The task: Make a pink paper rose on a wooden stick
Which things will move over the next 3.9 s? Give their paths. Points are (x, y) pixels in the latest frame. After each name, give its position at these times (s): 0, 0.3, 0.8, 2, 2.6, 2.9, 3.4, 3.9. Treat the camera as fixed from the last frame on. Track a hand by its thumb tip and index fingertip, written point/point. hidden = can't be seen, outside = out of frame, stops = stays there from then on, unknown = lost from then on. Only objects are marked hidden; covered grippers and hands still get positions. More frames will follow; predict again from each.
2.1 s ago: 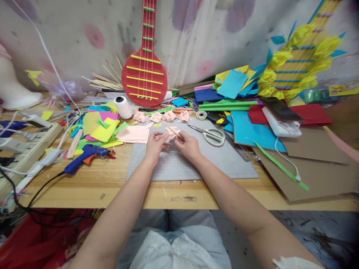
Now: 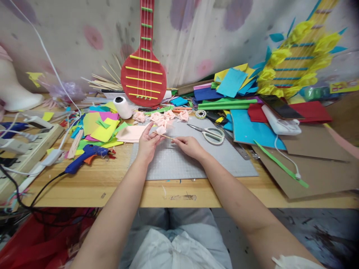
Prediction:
left hand: (162, 136)/(154, 122) (162, 135)/(155, 123) (158, 133)/(148, 123) (158, 134)/(154, 126) (156, 132)/(149, 130) (157, 132)/(152, 130) (157, 133)/(150, 130) (157, 133)/(147, 133)

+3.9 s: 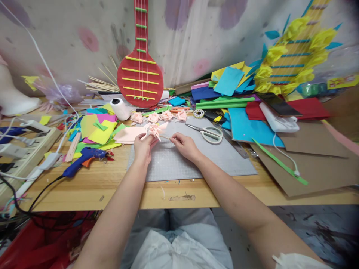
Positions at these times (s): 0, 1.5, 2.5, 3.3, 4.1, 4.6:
pink paper rose: (155, 131) (160, 133) (173, 132) (173, 129) stops
thin wooden stick: (165, 137) (183, 127) (180, 133) (179, 129) (177, 132) (176, 132)
left hand: (155, 134)/(145, 134) (156, 136)/(146, 133) (168, 138)/(159, 133) (171, 138)/(168, 135) (163, 136)/(164, 137) (165, 138)/(163, 138)
right hand: (171, 139)/(170, 142) (181, 135)/(181, 133) (175, 136)/(177, 139) (176, 134)/(177, 136) stops

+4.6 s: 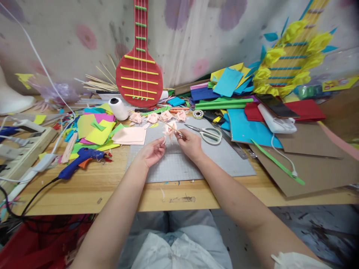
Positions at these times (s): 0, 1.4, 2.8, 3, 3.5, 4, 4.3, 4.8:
pink paper rose: (171, 130) (168, 135) (157, 128) (159, 127) (159, 124) (158, 125) (158, 126) (159, 132)
thin wooden stick: (176, 132) (172, 138) (165, 136) (165, 137) (163, 140) stops
left hand: (164, 139)/(162, 139) (162, 136)/(159, 137) (158, 137)/(152, 129) (160, 136)/(152, 127) (159, 136)/(150, 129) (156, 135)/(148, 131) (155, 133)/(147, 131) (155, 133)/(146, 135)
right hand: (177, 135)/(175, 135) (173, 141)/(173, 142) (172, 140)/(172, 145) (172, 140)/(172, 145) (170, 143)/(172, 152) (169, 145)/(169, 145) (170, 143)/(169, 148) (168, 145)/(170, 148)

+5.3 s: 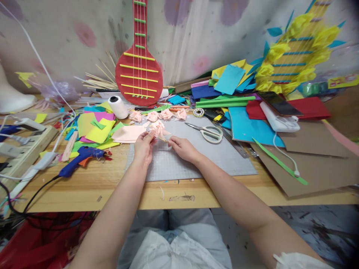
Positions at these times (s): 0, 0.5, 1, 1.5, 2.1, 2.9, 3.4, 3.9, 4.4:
pink paper rose: (159, 131) (158, 129) (158, 129) (159, 130) (158, 131) (158, 127) (156, 129) (156, 128) (147, 125)
thin wooden stick: (164, 140) (167, 139) (167, 137) (167, 139) (165, 140) (165, 137) (163, 138) (166, 138) (175, 137)
left hand: (155, 130)/(150, 132) (156, 134)/(147, 134) (156, 135)/(147, 133) (155, 135)/(148, 134) (153, 132)/(143, 133) (157, 135)/(146, 130) (155, 135)/(144, 132) (157, 134)/(146, 131) (148, 132)/(137, 130)
right hand: (169, 142)/(169, 148) (169, 142)/(170, 141) (171, 139)/(171, 143) (170, 141)/(169, 144) (169, 143)/(169, 145) (168, 141)/(166, 142) (167, 143)/(168, 149) (168, 142)/(170, 144) (175, 141)/(180, 143)

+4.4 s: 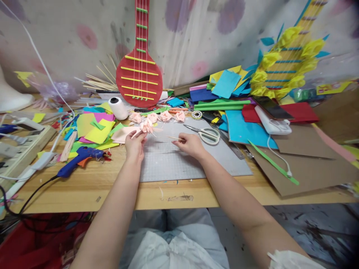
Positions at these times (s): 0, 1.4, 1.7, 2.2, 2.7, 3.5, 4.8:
pink paper rose: (147, 126) (174, 134) (173, 135) (169, 136) (169, 134) (167, 133) (163, 130)
thin wooden stick: (174, 138) (177, 132) (176, 133) (164, 141) (160, 141) (161, 141) (165, 138)
left hand: (148, 133)/(137, 131) (170, 143)/(163, 132) (169, 142)/(162, 132) (163, 135)/(157, 134) (165, 135)/(157, 133) (163, 136)/(159, 130) (162, 139)/(155, 128)
right hand: (174, 142)/(179, 144) (176, 136)/(177, 139) (175, 138)/(176, 140) (172, 146)/(171, 147) (170, 146)/(170, 147) (171, 145)/(170, 145) (171, 139)/(173, 143)

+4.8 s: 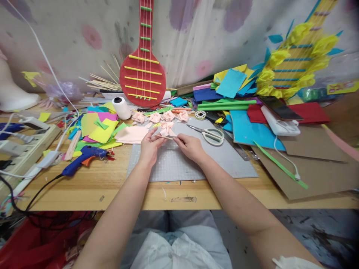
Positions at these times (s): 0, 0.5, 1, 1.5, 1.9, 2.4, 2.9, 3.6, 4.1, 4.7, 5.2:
left hand: (165, 139)/(158, 127) (167, 138)/(157, 127) (164, 136)/(156, 129) (162, 134)/(151, 134) (161, 132)/(151, 134) (164, 133)/(156, 132) (170, 136)/(163, 130) (170, 137)/(164, 129) (170, 138)/(164, 129) (157, 131)/(149, 131) (160, 134)/(156, 131)
right hand: (175, 139)/(176, 143) (175, 138)/(177, 147) (173, 141)/(173, 144) (173, 141)/(174, 145) (171, 142)/(173, 144) (172, 139)/(175, 128) (172, 139)/(169, 131) (172, 141)/(168, 131) (173, 138)/(170, 129) (173, 140)/(173, 140) (174, 139)/(173, 142)

